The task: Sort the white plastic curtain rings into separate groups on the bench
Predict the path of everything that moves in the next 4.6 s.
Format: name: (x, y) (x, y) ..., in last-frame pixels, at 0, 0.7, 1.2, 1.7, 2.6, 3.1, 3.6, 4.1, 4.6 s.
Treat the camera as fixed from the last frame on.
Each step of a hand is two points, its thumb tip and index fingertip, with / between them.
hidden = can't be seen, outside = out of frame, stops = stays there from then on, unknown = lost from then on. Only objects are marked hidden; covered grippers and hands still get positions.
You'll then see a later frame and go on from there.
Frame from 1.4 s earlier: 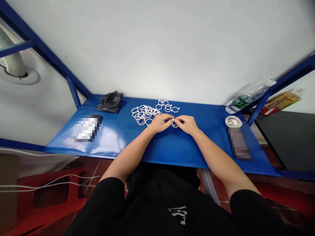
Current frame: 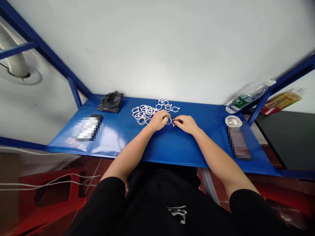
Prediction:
white plastic curtain ring: (175, 109) (175, 109) (175, 109) (175, 109) (175, 109) (175, 108) (178, 116) (172, 119) (173, 130)
left hand: (166, 117)/(170, 118) (163, 116)/(166, 118) (165, 116)/(169, 117) (165, 117)/(168, 118) (168, 116)/(170, 113) (169, 117)/(170, 113) (170, 116)/(170, 114) (173, 116)/(175, 115) (179, 126)/(179, 127)
right hand: (174, 121)/(173, 122) (174, 123)/(176, 123) (178, 119)/(176, 120) (181, 119)/(176, 120) (177, 122)/(173, 116) (174, 117)/(173, 109) (178, 117)/(175, 117) (174, 120)/(169, 122) (171, 103)/(166, 101)

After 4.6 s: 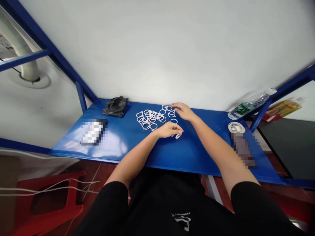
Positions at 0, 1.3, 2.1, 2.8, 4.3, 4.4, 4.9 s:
white plastic curtain ring: (178, 136) (173, 123) (164, 112) (163, 115) stops
white plastic curtain ring: hidden hidden hidden hidden (179, 133) (179, 129) (173, 128)
left hand: (183, 132)/(183, 132) (170, 122)/(175, 122) (159, 114)/(162, 113) (163, 116)/(165, 116) (177, 129)/(179, 129) (176, 129)/(179, 129) (170, 124)/(174, 124)
right hand: (175, 109)/(170, 107) (190, 125)/(185, 125) (189, 124)/(185, 124) (187, 124)/(184, 122) (179, 129)/(179, 133) (178, 129)/(178, 132) (191, 118)/(190, 120)

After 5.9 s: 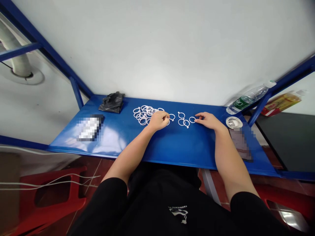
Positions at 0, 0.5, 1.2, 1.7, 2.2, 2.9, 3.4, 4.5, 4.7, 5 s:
white plastic curtain ring: (192, 119) (193, 119) (193, 119) (195, 116) (176, 123) (171, 119) (172, 123) (167, 120) stops
white plastic curtain ring: (182, 115) (182, 115) (182, 115) (182, 115) (182, 115) (182, 114) (193, 115) (191, 114) stops
white plastic curtain ring: (167, 121) (167, 119) (165, 115) (165, 113) stops
left hand: (165, 118)/(169, 119) (164, 116)/(168, 116) (163, 114)/(168, 113) (165, 113)/(167, 112) (178, 123)/(179, 121) (172, 118)/(176, 118) (172, 119)/(175, 119) (165, 117)/(166, 119) (164, 116)/(165, 119) (163, 114)/(164, 117)
right hand: (195, 120)/(195, 116) (196, 118)/(195, 118) (196, 119)/(195, 117) (196, 116)/(196, 117) (177, 122)/(177, 122) (182, 117)/(179, 113) (189, 115)/(190, 114) (193, 110)/(192, 110) (191, 111)/(191, 110) (190, 112)/(191, 111)

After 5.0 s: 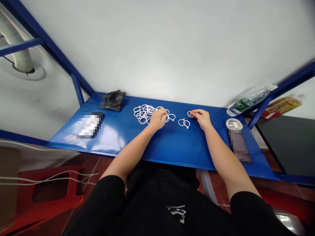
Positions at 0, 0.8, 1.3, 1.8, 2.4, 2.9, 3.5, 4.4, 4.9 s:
white plastic curtain ring: (190, 114) (189, 117) (189, 115) (187, 122) stops
white plastic curtain ring: (187, 123) (187, 123) (187, 123) (181, 122) (181, 121) (181, 121) (181, 121) (186, 122) (192, 114)
left hand: (163, 114)/(165, 117) (164, 115)/(168, 111) (170, 114)/(172, 112) (174, 117)/(172, 115) (166, 113)/(170, 112) (164, 113)/(169, 114) (163, 114)/(168, 117) (163, 113)/(169, 113) (166, 113)/(170, 113)
right hand: (191, 112)/(192, 112) (192, 115)/(191, 115) (190, 112)/(189, 110) (185, 118)/(182, 113) (187, 120)/(182, 118) (186, 120)/(181, 117) (183, 120)/(181, 119) (184, 120)/(182, 120) (193, 112)/(190, 110)

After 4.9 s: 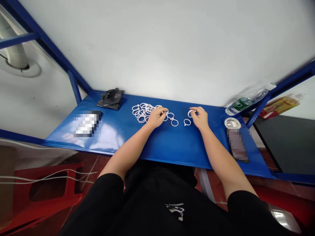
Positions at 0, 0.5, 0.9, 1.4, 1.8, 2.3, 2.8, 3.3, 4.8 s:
white plastic curtain ring: (190, 113) (191, 115) (190, 113) (191, 113) (191, 113) (192, 110) (190, 110) (189, 113) (176, 121)
left hand: (165, 112)/(169, 111) (166, 113)/(169, 113) (166, 113)/(169, 113) (168, 112)/(168, 115) (168, 112)/(168, 116) (168, 112)/(168, 116) (168, 112)/(168, 115) (171, 115)/(171, 114) (175, 121)/(178, 119)
right hand: (192, 111)/(189, 109) (191, 113)/(189, 110) (190, 110)/(189, 111) (192, 112)/(188, 110) (193, 113)/(188, 111) (196, 113)/(190, 111) (194, 113)/(188, 111) (193, 114)/(189, 112) (177, 120)/(178, 124)

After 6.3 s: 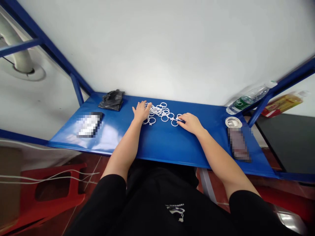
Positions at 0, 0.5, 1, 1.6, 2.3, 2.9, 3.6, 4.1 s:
pile of white curtain rings: (153, 112) (168, 113) (172, 111) (172, 108) (172, 108) (172, 108) (173, 107) (175, 108)
left hand: (151, 104)/(148, 102) (162, 128)/(160, 105) (170, 118)/(164, 105) (171, 119)/(169, 118) (172, 122)/(173, 117) (171, 119)/(172, 116) (163, 94)/(161, 98) (170, 97)/(162, 97)

